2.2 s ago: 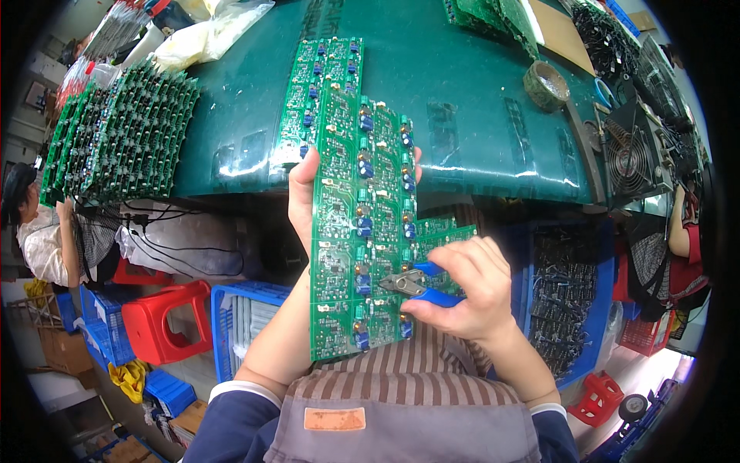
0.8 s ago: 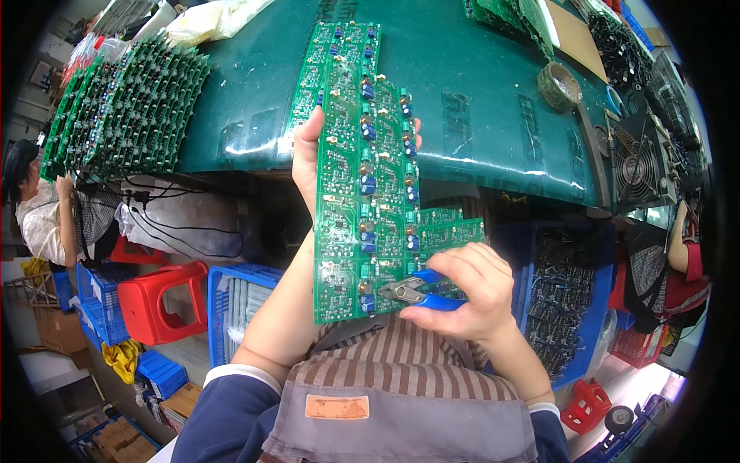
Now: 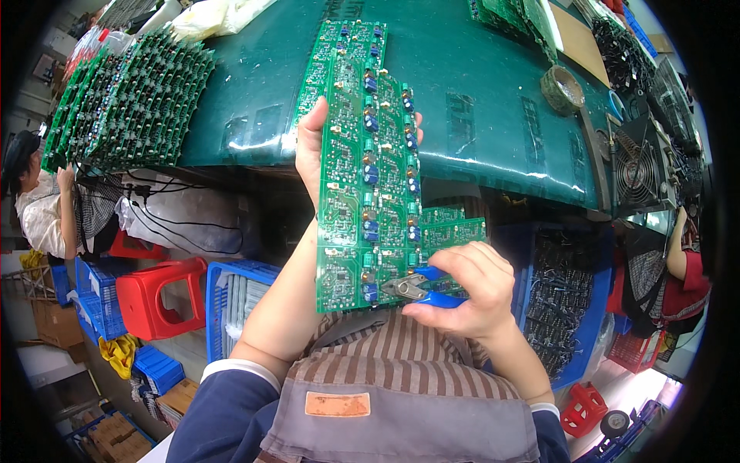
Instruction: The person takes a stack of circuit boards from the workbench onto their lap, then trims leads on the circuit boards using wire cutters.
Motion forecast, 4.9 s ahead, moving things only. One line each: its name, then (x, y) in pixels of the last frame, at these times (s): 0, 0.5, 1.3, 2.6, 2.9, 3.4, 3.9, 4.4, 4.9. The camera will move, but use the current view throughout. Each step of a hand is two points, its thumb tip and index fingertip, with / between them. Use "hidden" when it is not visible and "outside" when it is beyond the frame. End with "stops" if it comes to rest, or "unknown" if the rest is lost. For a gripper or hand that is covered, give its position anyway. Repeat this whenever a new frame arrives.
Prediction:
blue-handled wire cutters: (421, 288) (410, 285) (406, 288) (417, 246) (417, 246) (419, 253) (416, 255) (428, 208) (428, 206)
green circuit board panel: (369, 185) (387, 187) (389, 186) (401, 197) (398, 197) (402, 199) (402, 198) (413, 211) (415, 209)
left hand: (322, 95)/(391, 90) (345, 98)/(404, 96) (345, 102)/(400, 99) (362, 110)/(419, 106) (361, 109)/(418, 106) (362, 112)/(421, 109) (363, 116)/(422, 113) (373, 129)/(438, 131) (378, 127)/(441, 131)
right hand: (400, 306)/(433, 264) (386, 307)/(422, 255) (385, 309)/(418, 258) (394, 271)/(430, 220) (394, 272)/(432, 223) (394, 277)/(433, 230) (394, 279)/(430, 230) (407, 229)/(444, 187) (406, 225)/(444, 183)

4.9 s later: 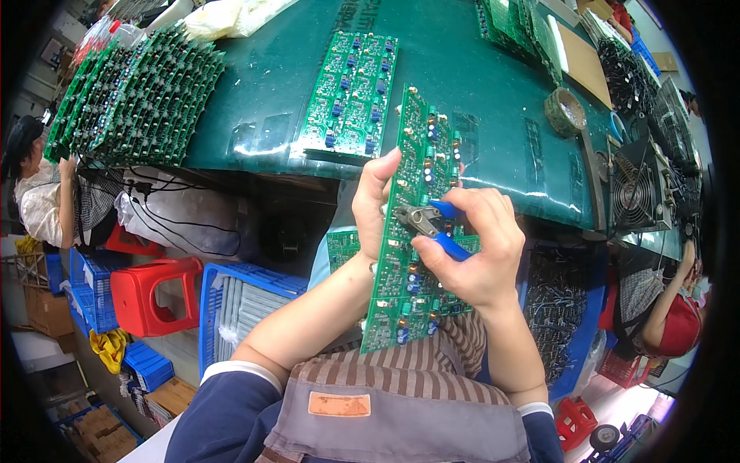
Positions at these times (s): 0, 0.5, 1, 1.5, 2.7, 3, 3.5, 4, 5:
blue-handled wire cutters: (430, 223) (427, 226) (439, 228) (454, 198) (452, 199) (450, 202) (467, 190) (470, 164) (468, 166)
green circuit board panel: (419, 226) (412, 222) (407, 216) (428, 236) (431, 236) (427, 235) (427, 238) stops
left hand: (387, 144)/(448, 151) (379, 138)/(440, 144) (377, 135)/(441, 138) (391, 166)/(456, 168) (390, 167)/(459, 172) (384, 167)/(451, 168) (393, 171)/(454, 174) (397, 181)/(455, 184) (392, 176)/(444, 175)
right hand: (408, 241)/(448, 202) (406, 243)/(445, 205) (414, 246)/(453, 212) (430, 214)/(473, 180) (426, 217)/(469, 186) (424, 218)/(467, 185) (441, 206)/(482, 178) (450, 174)/(487, 159) (443, 176)/(480, 158)

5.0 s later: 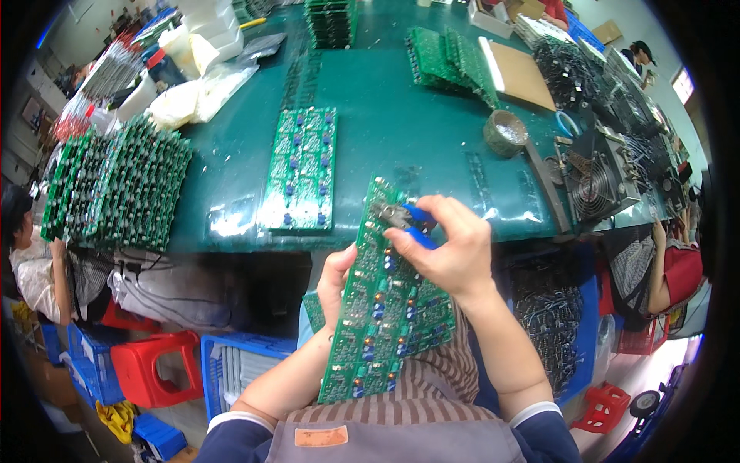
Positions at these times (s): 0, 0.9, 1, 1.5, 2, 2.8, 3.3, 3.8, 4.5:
blue-handled wire cutters: (406, 220) (437, 273) (436, 275) (427, 297) (423, 305) (455, 321) (483, 294) (445, 242) (437, 246)
green circuit board panel: (377, 295) (352, 239) (343, 230) (281, 163) (275, 169) (300, 169) stops
green circuit board panel: (428, 318) (428, 318) (428, 318) (428, 318) (428, 318) (386, 319) (402, 316) (387, 289) (389, 288)
left hand: (342, 243)/(386, 232) (304, 202)/(372, 182) (295, 198)/(363, 173) (293, 141)/(265, 96) (290, 150)/(257, 112) (331, 148)/(287, 108) (340, 137)/(295, 103) (335, 261)/(412, 239) (323, 270)/(403, 242)
right hand: (385, 235)/(417, 210) (428, 278)/(450, 268) (427, 282)/(447, 269) (415, 299)/(430, 288) (410, 309)/(425, 292) (439, 320)/(452, 309) (463, 303)/(463, 291) (429, 254)/(462, 225) (415, 271)/(449, 233)

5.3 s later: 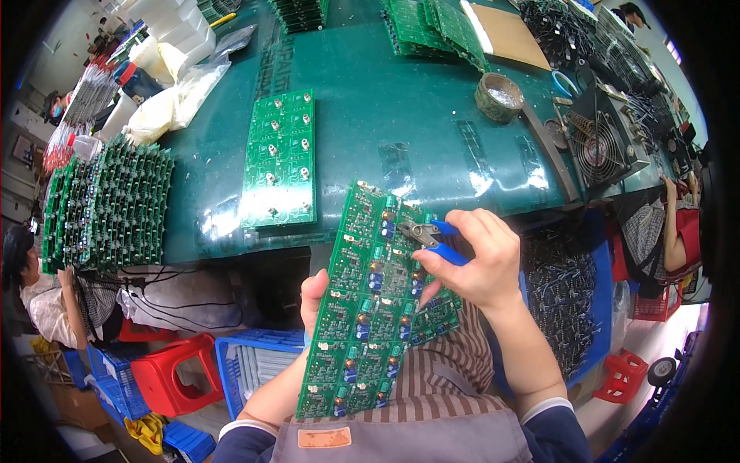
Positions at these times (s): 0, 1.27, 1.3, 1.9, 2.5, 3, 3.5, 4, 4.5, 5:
blue-handled wire cutters: (431, 237) (412, 263) (411, 264) (414, 263) (400, 277) (403, 283) (402, 284) (401, 286) (399, 301) (400, 310)
green circuit board panel: (364, 301) (356, 293) (356, 293) (361, 287) (349, 283) (344, 280) (344, 279) (346, 277) (337, 271) (337, 270)
left hand: (309, 266)/(390, 232) (292, 257)/(364, 227) (288, 259)/(361, 229) (293, 251)/(367, 222) (279, 242)/(354, 194) (297, 225)/(375, 196) (295, 222)/(376, 193) (295, 216)/(375, 192) (283, 208)/(360, 181) (282, 204)/(352, 177)

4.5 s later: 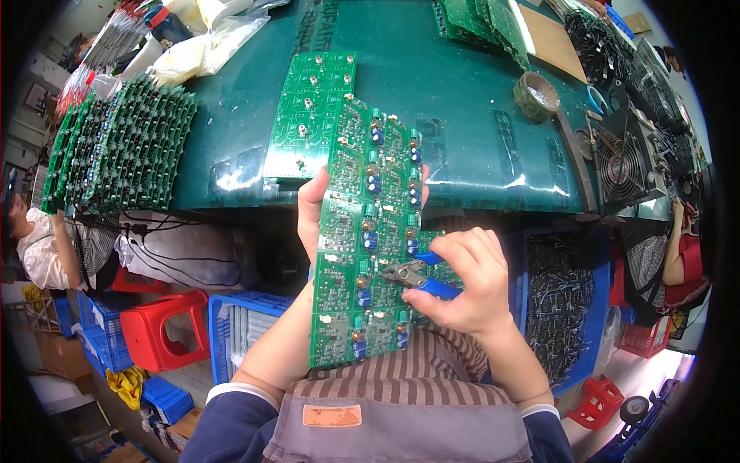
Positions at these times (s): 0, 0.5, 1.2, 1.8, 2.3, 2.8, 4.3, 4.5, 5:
blue-handled wire cutters: (420, 275) (418, 285) (416, 286) (418, 297) (413, 299) (413, 300) (395, 304) (390, 304) (405, 269)
green circuit board panel: (369, 231) (368, 231) (364, 222) (352, 212) (353, 209) (356, 208) (369, 211) (368, 211) (385, 223)
left hand: (319, 159)/(400, 146) (318, 155)/(393, 141) (311, 150)/(392, 138) (296, 136)/(381, 126) (298, 127)/(372, 118) (303, 128)/(369, 116) (322, 136)/(376, 125) (319, 135)/(374, 124) (344, 150)/(398, 143)
right hand: (399, 296)/(434, 250) (398, 306)/(432, 264) (396, 305)/(430, 263) (398, 315)/(432, 270) (394, 321)/(427, 278) (394, 322)/(426, 278) (374, 325)/(407, 278) (370, 325)/(404, 275) (383, 292)/(418, 243)

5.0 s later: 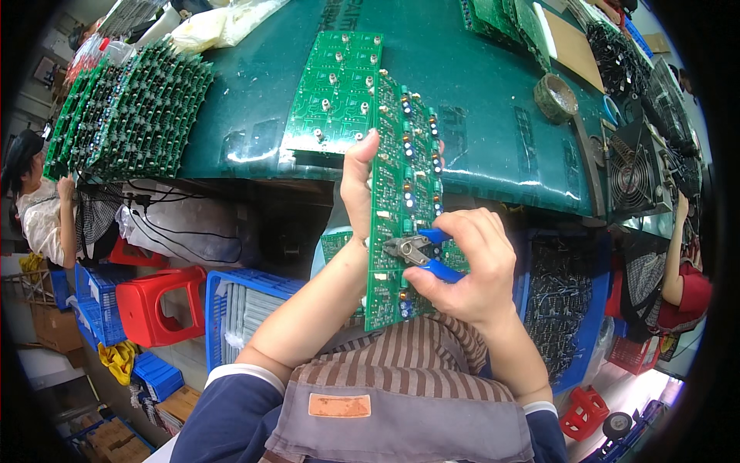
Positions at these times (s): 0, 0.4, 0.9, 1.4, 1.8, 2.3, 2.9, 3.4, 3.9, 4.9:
blue-handled wire cutters: (422, 251) (420, 252) (419, 254) (421, 256) (428, 242) (431, 219) (427, 217) (426, 218) (445, 185) (439, 190)
green circuit board panel: (405, 203) (405, 204) (407, 206) (407, 206) (406, 211) (416, 220) (412, 217) (414, 216) (417, 231) (415, 235)
left hand: (370, 126)/(424, 125) (372, 128)/(425, 126) (364, 130)/(427, 127) (363, 132)/(427, 130) (362, 141)/(430, 137) (383, 149)/(442, 155) (382, 146)/(439, 150) (383, 144)/(442, 149) (382, 164)/(441, 164) (382, 168)/(440, 166)
right hand: (398, 274)/(437, 226) (403, 274)/(438, 230) (402, 275)/(434, 232) (399, 276)/(435, 227) (406, 261)/(444, 220) (410, 241)/(445, 206) (405, 239)/(443, 201) (409, 237)/(442, 199) (423, 202)/(461, 170) (415, 211)/(453, 181)

